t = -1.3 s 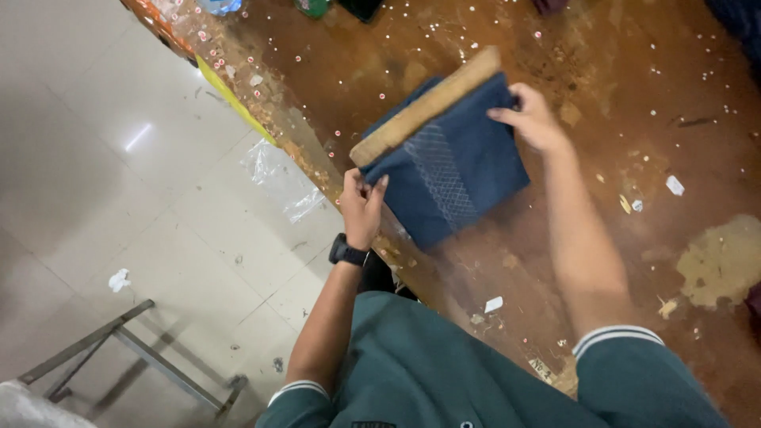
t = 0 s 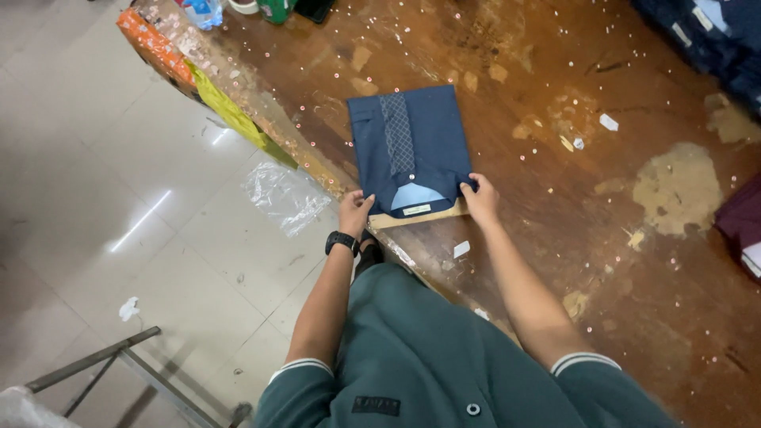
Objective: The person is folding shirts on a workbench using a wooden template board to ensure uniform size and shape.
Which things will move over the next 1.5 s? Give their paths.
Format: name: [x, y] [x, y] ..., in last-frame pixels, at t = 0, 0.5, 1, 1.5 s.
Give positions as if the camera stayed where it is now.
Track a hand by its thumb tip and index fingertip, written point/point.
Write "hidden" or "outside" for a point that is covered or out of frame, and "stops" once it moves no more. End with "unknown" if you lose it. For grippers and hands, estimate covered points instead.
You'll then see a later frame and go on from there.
folded navy blue shirt: [410, 149] [409, 144] [407, 140] [414, 128]
left hand: [371, 195]/[365, 192] [364, 188]/[363, 186] [365, 188]/[359, 185] [381, 114]/[381, 93]
right hand: [464, 185]/[471, 176] [463, 166]/[472, 163] [462, 171]/[468, 172] [451, 218]/[446, 222]

